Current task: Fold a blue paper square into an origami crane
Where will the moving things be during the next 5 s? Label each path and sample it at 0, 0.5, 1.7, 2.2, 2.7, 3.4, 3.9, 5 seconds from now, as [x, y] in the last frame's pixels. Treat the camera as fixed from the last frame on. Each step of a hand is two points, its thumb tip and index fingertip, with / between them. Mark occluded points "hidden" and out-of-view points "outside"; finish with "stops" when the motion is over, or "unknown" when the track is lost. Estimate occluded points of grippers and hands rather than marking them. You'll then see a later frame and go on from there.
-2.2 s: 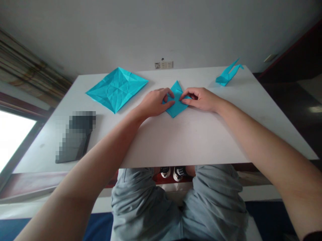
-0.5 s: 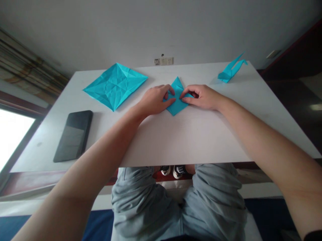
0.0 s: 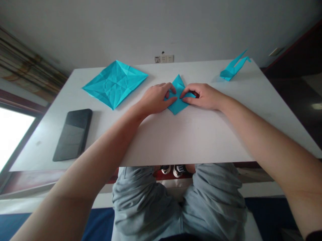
left hand: [173, 99]/[174, 94] [173, 99]/[174, 94] [178, 110]/[175, 96] [178, 104]/[174, 95] stops

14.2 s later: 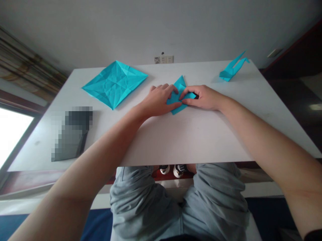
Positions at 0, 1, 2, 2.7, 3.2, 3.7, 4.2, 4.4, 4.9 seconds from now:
left hand: [179, 104]/[176, 96] [176, 103]/[177, 95] [179, 112]/[178, 88] [178, 113]/[178, 88] [180, 113]/[181, 90] [180, 114]/[182, 88] [181, 114]/[178, 99] stops
right hand: [181, 104]/[181, 101] [183, 104]/[182, 96] [183, 103]/[179, 90] [183, 104]/[178, 87] [183, 104]/[178, 89] [183, 103]/[179, 90] [181, 102]/[183, 95] stops

